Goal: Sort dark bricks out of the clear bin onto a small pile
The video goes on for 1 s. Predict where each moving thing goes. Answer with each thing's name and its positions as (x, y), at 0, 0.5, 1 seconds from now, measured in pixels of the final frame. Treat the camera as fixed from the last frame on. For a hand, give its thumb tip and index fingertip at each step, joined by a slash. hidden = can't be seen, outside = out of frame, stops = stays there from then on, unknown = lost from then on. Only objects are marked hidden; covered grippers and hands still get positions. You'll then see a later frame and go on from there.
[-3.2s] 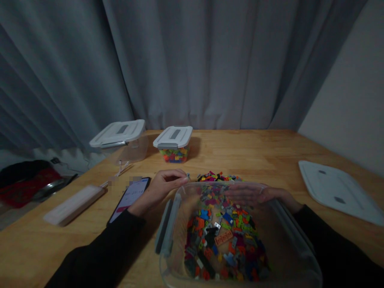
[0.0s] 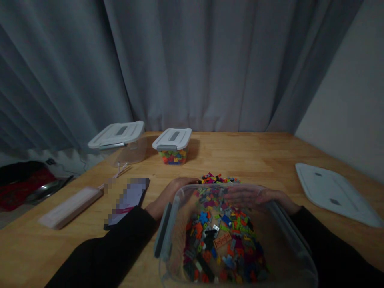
left hand: (193, 193)/(199, 183) (192, 193)/(198, 181) (191, 178)/(189, 171)

